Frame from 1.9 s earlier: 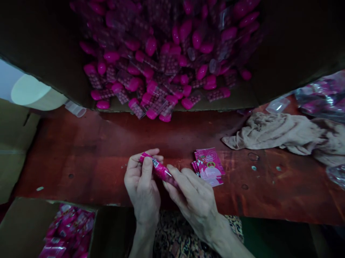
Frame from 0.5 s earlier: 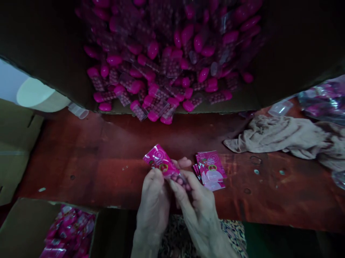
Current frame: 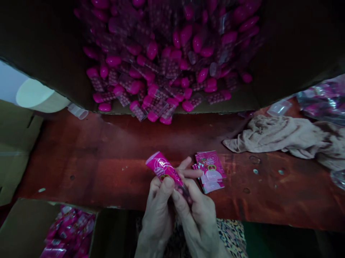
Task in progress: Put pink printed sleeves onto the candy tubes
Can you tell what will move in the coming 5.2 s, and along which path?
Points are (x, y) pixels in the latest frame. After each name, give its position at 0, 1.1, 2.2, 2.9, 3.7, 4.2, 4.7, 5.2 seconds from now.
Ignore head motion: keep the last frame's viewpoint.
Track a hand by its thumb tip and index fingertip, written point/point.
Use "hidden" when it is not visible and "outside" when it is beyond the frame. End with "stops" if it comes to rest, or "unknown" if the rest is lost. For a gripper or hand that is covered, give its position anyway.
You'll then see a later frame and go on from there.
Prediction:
clear candy tube with pink cap: (178, 184) (165, 183) (173, 173) (183, 173) (185, 179) (178, 179) (186, 182) (184, 181)
pink printed sleeve: (164, 169) (159, 170) (164, 163) (184, 158) (191, 164) (195, 169) (201, 170) (194, 167)
left hand: (171, 173)/(186, 172) (157, 163)/(165, 162) (159, 161)/(172, 162) (181, 170)/(178, 154) (184, 172)/(192, 167) (187, 178)/(189, 169) (190, 183)/(191, 168) (182, 171)/(186, 170)
right hand: (175, 190)/(169, 176) (163, 193)/(160, 173) (170, 182)/(169, 167) (186, 169)/(177, 162) (199, 161)/(198, 173) (184, 163)/(184, 167) (195, 160)/(194, 169) (194, 159)/(190, 156)

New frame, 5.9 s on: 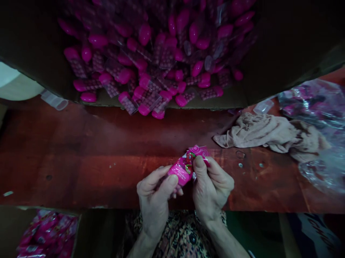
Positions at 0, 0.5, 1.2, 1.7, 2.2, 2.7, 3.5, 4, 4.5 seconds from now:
clear candy tube with pink cap: (176, 180) (169, 179) (169, 173) (173, 177) (165, 169) (163, 171) (176, 165) (168, 163) (148, 164)
pink printed sleeve: (188, 164) (181, 159) (181, 157) (192, 163) (209, 142) (199, 142) hidden hidden (179, 156)
left hand: (174, 175)/(176, 169) (167, 165)/(172, 171) (169, 164)/(173, 164) (176, 178)/(177, 164) (160, 158)/(161, 149) (159, 154)/(165, 152) (177, 161)/(173, 145) (168, 158)/(166, 147) (144, 158)/(151, 146)
right hand: (194, 158)/(193, 174) (184, 158)/(184, 162) (182, 154)/(179, 162) (181, 156)/(181, 162) (194, 141)/(225, 110) (192, 146)/(200, 128) (169, 181)/(178, 141) (169, 172)/(168, 142) (192, 153)/(194, 131)

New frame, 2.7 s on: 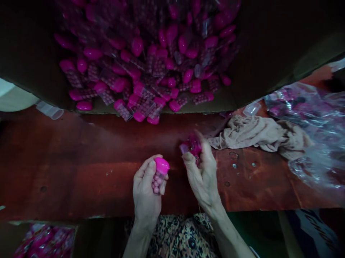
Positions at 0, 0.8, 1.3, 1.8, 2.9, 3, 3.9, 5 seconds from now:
clear candy tube with pink cap: (160, 176) (171, 170) (164, 167) (144, 170) (155, 194) (155, 187) (164, 185) (137, 179)
pink printed sleeve: (192, 146) hidden hidden (177, 163) stops
pink printed sleeve: (204, 170) (204, 170) (204, 170) (204, 170) (204, 170) (204, 170) (204, 169) (162, 179)
left hand: (154, 160)/(161, 157) (172, 166)/(168, 150) (163, 163)/(162, 152) (139, 164)/(146, 152) (163, 186)/(158, 175) (161, 180)/(153, 167) (176, 178)/(169, 165) (161, 172)/(147, 168)
right hand: (185, 150)/(192, 133) (165, 186)/(171, 146) (165, 177)/(163, 148) (186, 157)/(187, 135) (151, 216)/(161, 174) (167, 205)/(182, 162) (217, 165)/(217, 169) (168, 178)/(168, 191)

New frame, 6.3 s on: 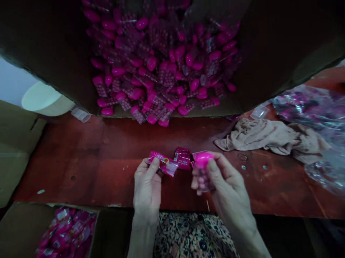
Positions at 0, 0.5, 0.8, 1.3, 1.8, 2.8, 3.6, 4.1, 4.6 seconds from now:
clear candy tube with pink cap: (204, 171) (185, 174) (186, 172) (189, 172) (189, 171) (175, 168) (178, 169) (162, 177) hidden
pink printed sleeve: (163, 163) (170, 162) (170, 158) (175, 157) (182, 157) (165, 152) (170, 158) (154, 169) hidden
left hand: (159, 157)/(156, 159) (164, 156)/(162, 157) (174, 159)/(169, 154) (184, 162)/(177, 154) (186, 165)/(187, 167) (170, 158)/(177, 162) (176, 169)/(181, 177) (158, 179)/(161, 181) unknown
right hand: (207, 158)/(202, 160) (183, 172)/(183, 164) (183, 172)/(181, 164) (183, 174)/(187, 153) (181, 178)/(201, 146) (184, 179)/(177, 178) (179, 170)/(179, 178) (171, 176)/(175, 185) (188, 152)/(190, 155)

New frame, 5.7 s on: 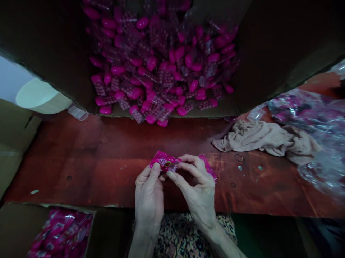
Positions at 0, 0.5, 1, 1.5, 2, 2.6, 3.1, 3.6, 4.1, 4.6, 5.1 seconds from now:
pink printed sleeve: (164, 162) (164, 166) (161, 168) (149, 166) (149, 167) (130, 164) (137, 164) (125, 159) (117, 155) (136, 156) (149, 147)
clear candy tube with pink cap: hidden hidden hidden hidden hidden hidden hidden hidden (150, 148) (158, 160) (172, 157)
left hand: (159, 163)/(164, 163) (155, 163)/(155, 166) (149, 161)/(150, 165) (136, 156)/(138, 163) (141, 157)/(142, 165) (120, 153)/(124, 160) (123, 155)/(126, 163) (118, 150)/(120, 157) (108, 146)/(111, 153) (125, 143)/(129, 150) (161, 147)/(162, 148)
right hand: (172, 170)/(174, 167) (173, 167)/(172, 174) (173, 166)/(172, 170) (177, 165)/(177, 169) (155, 173)/(155, 178) (155, 163)/(152, 157) (165, 158)/(151, 156) (162, 123)/(155, 112) (147, 144)/(146, 147) (154, 159)/(152, 156) (169, 157)/(168, 140)

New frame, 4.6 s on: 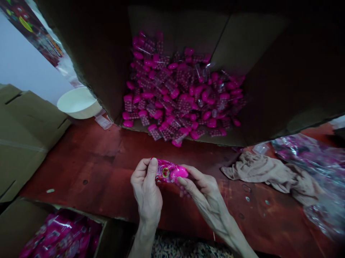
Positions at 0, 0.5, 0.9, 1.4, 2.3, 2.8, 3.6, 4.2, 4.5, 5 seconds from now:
pink printed sleeve: (166, 172) (175, 166) (183, 165) (190, 166) (182, 164) (175, 168) (178, 164) (181, 171) (184, 175) (143, 176)
clear candy tube with pink cap: (181, 178) (192, 177) (196, 179) (197, 176) (192, 177) (187, 182) (188, 183) (189, 180) (189, 182) (149, 183)
left hand: (155, 158)/(156, 165) (186, 168)/(186, 168) (195, 173)/(191, 169) (200, 176)/(200, 175) (190, 173)/(191, 175) (190, 176)/(200, 180) unknown
right hand: (179, 177)/(175, 174) (191, 177)/(188, 161) (195, 181)/(197, 154) (200, 180)/(212, 154) (191, 184)/(187, 192) (187, 192)/(181, 182) (191, 195)/(181, 186) (189, 189)/(184, 196) (186, 190)/(181, 197) (203, 184)/(202, 178)

